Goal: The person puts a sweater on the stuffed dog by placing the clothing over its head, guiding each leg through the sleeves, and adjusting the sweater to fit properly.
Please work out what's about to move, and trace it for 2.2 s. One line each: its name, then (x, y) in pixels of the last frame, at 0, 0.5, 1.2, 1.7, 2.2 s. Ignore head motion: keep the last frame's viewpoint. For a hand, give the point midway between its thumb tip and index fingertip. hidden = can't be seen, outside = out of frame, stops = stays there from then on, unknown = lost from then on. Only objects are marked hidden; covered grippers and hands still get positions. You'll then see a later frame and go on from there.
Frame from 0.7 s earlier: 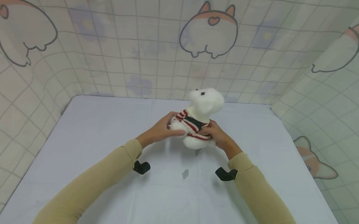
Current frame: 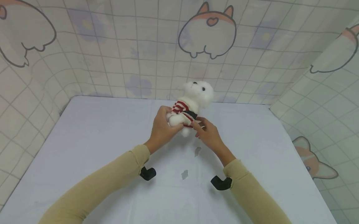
white stuffed dog in striped sweater: (190, 107) (197, 109) (200, 111) (190, 112) (184, 117)
left hand: (178, 118) (186, 123) (181, 115) (179, 119) (175, 120)

